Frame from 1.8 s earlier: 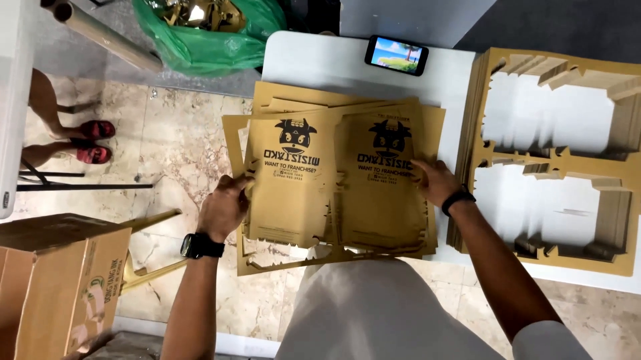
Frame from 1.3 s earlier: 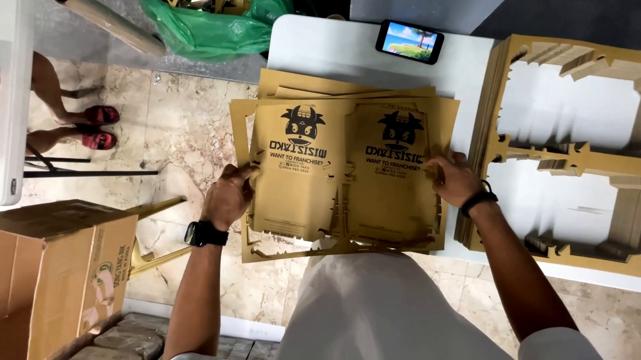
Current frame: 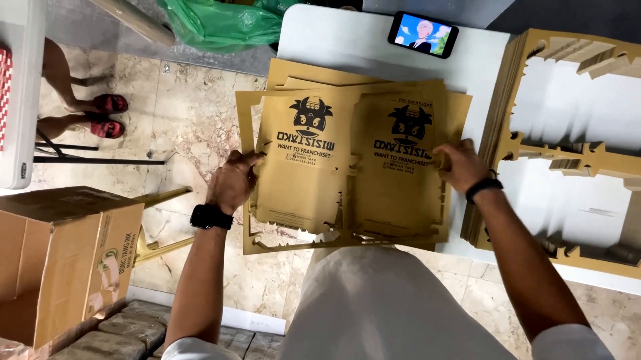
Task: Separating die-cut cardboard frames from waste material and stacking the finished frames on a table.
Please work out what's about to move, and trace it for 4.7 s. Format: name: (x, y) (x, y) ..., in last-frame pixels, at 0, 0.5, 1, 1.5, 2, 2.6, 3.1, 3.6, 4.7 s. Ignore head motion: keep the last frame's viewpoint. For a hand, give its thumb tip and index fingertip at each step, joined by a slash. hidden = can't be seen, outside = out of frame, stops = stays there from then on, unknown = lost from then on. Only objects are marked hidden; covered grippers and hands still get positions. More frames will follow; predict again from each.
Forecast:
die-cut brown cardboard frame with two windows: (349, 168) (348, 167) (352, 156) (350, 156) (357, 153) (352, 155) (353, 156) (366, 153) (414, 108)
left hand: (257, 176)/(267, 159) (253, 178)/(265, 158) (259, 178)/(267, 154) (259, 176)/(267, 153) (270, 196)/(297, 169) (246, 195)/(273, 168) (247, 181)/(265, 153) (222, 178)/(244, 147) (206, 123)/(216, 102)
right hand: (440, 170)/(437, 150) (440, 174)/(436, 154) (439, 154)/(435, 133) (433, 158)/(429, 137) (433, 164)/(428, 140) (441, 178)/(444, 163) (459, 174)/(454, 153) (531, 186)/(522, 152) (574, 211)/(600, 180)

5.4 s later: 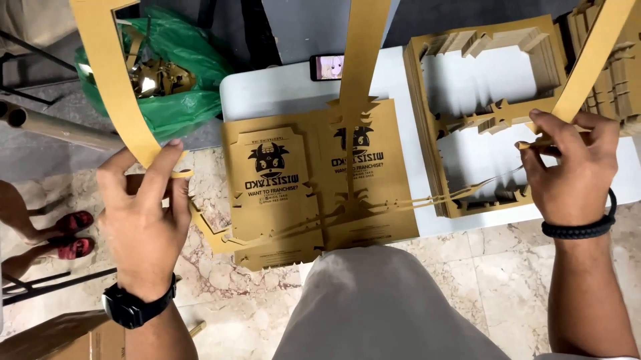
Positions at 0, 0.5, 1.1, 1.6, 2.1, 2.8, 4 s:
die-cut brown cardboard frame with two windows: (355, 115) (412, 123) (516, 105) (511, 104) (513, 106) (531, 98) (509, 108)
left hand: (174, 174)/(177, 148) (215, 125)/(239, 102) outside unknown
right hand: (535, 144)/(537, 118) (586, 180)/(593, 146) (543, 221)/(565, 205) (528, 197)/(546, 190) (522, 193)/(540, 185) (511, 195)/(532, 186) (519, 189)/(538, 181)

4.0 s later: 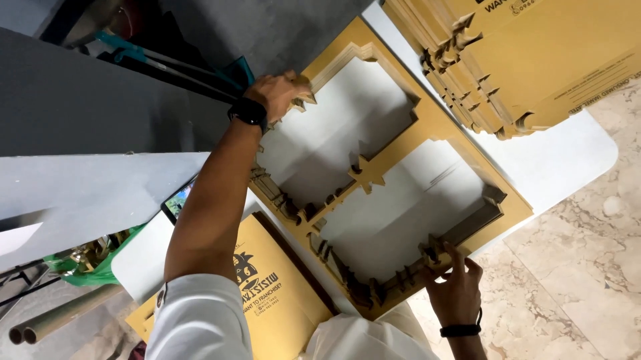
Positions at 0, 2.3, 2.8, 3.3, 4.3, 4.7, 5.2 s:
right hand: (420, 272)/(444, 245) (438, 271)/(452, 251) (439, 274)/(453, 245) (434, 267)/(443, 242) (429, 264)/(444, 239) (432, 265)/(443, 242) (438, 265)/(449, 243)

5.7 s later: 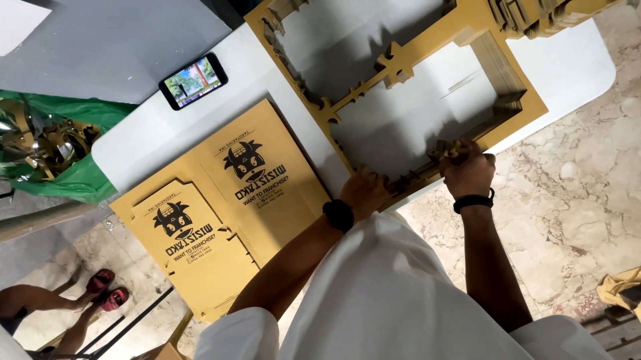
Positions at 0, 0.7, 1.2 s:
right hand: (444, 161)/(464, 142) (432, 158)/(452, 142) (424, 161)/(455, 142)

